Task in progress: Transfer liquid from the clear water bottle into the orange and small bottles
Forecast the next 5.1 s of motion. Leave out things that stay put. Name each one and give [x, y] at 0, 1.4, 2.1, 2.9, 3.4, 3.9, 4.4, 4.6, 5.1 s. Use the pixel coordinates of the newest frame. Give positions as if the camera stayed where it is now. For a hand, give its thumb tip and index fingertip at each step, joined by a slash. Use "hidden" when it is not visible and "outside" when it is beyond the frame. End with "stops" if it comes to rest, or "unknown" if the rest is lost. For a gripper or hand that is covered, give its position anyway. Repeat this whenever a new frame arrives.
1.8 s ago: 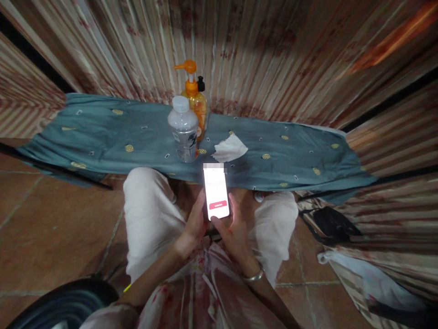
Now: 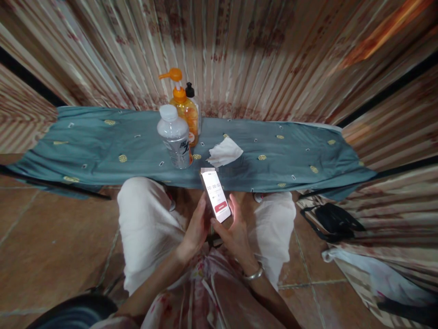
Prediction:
smartphone: [216, 195] [218, 195] [216, 196] [288, 168] [315, 157] [322, 153] stops
left hand: [204, 196]/[212, 187] [205, 198]/[213, 188] [204, 197]/[212, 187] [206, 201]/[213, 199] [208, 207]/[210, 207] [205, 206]/[207, 207] [208, 206]/[208, 207] [210, 207]/[209, 204] [186, 189]/[182, 178]
right hand: [212, 219]/[230, 194] [214, 218]/[230, 195] [209, 221]/[230, 196] [287, 179]/[292, 177] [307, 165]/[325, 164] [312, 162]/[331, 160] unknown

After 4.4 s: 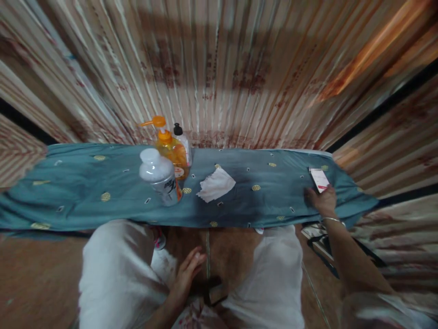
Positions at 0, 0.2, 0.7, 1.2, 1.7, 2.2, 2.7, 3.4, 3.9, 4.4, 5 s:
white bottle cap: [150, 156] [150, 156] [150, 156] [150, 156] [150, 156] [150, 156] [150, 156] [150, 157] [152, 158] [154, 153] [157, 146]
left hand: [199, 252]/[201, 249] [201, 255]/[201, 247] [170, 236]/[169, 219] [173, 234]/[177, 228] [201, 222]/[201, 215] [152, 199]/[123, 174] [168, 193]/[134, 168] [176, 189]/[155, 169] stops

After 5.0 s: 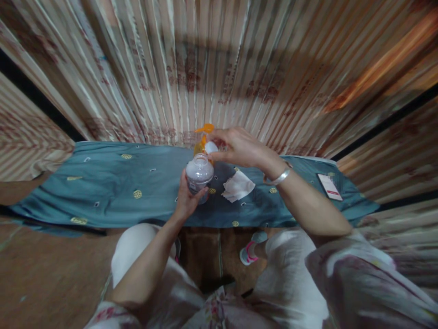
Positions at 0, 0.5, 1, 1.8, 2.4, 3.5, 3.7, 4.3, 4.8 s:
white bottle cap: [211, 148] [214, 199] stops
white tissue: [238, 186] [238, 186] [237, 185] [238, 187] [239, 185] [229, 188] stops
left hand: [207, 188]/[187, 167] [207, 192]/[187, 170] [193, 196]/[171, 177] [195, 197]/[180, 182] [200, 197]/[182, 178] [191, 157]/[187, 149] [193, 156]/[191, 149] [197, 157]/[195, 147] [197, 157]/[195, 148]
right hand: [209, 157]/[208, 151] [211, 202]/[210, 196] [234, 189]/[235, 181] [245, 186]/[245, 179] [228, 191]/[224, 190] [194, 145]/[203, 147] [197, 146]/[205, 148] [200, 144]/[201, 142] [198, 145]/[201, 141]

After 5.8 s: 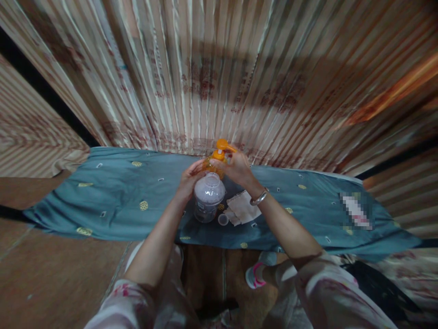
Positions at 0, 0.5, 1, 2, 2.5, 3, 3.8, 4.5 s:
orange pump with tube: [220, 150] [221, 150] [221, 149] [221, 149] [222, 150] [235, 133] [393, 104] [240, 174]
right hand: [210, 160]/[216, 153] [211, 160]/[220, 150] [211, 160]/[220, 150] [211, 159]/[219, 149] [210, 159]/[218, 150] [221, 144]/[225, 138] [365, 112]/[362, 111] [242, 172]/[238, 171]

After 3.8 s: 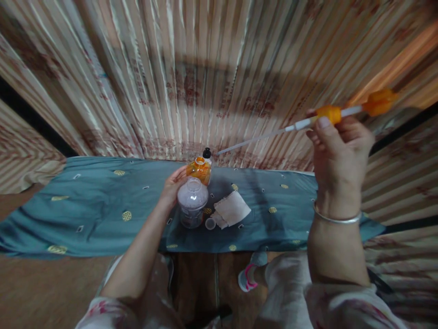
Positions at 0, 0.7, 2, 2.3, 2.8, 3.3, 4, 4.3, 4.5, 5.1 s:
orange pump with tube: [335, 114] [227, 178] [220, 179] stops
left hand: [191, 177]/[188, 167] [191, 177]/[187, 167] [191, 177]/[188, 168] [190, 177]/[187, 168] [190, 178]/[186, 169] [176, 179]/[179, 176] [203, 213]/[189, 194] [203, 210]/[191, 194] [202, 209]/[190, 194] [199, 220]/[193, 203]
right hand: [314, 121]/[314, 120] [228, 176]/[224, 175] [218, 194]/[216, 183] [211, 196]/[211, 184] [210, 212]/[211, 195] [194, 228]/[206, 200] [191, 226]/[201, 203] [191, 225]/[201, 203] [191, 225]/[201, 204] [212, 233]/[211, 214]

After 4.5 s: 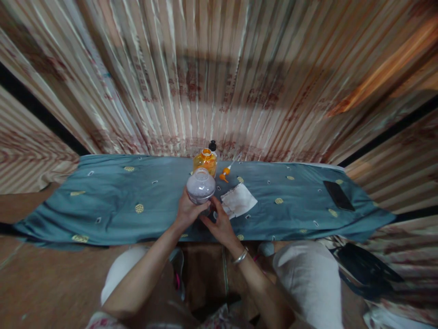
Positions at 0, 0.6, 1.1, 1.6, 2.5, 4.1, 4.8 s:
clear water bottle: [201, 192] [197, 195] [235, 214] [256, 213] [265, 186] [273, 185] [220, 213]
orange bottle: [205, 163] [205, 163] [205, 163] [205, 163] [211, 168] [221, 176] [231, 178]
left hand: [209, 200]/[197, 186] [208, 209]/[201, 194] [239, 237]/[234, 208] [221, 199]/[218, 177] [216, 182]/[203, 167] [226, 187]/[201, 166] [252, 238]/[241, 226]
right hand: [200, 216]/[208, 196] [220, 222]/[218, 205] [244, 216]/[223, 224] [263, 220]/[242, 223] [280, 195]/[267, 196] [285, 196]/[269, 196] [240, 210]/[225, 223]

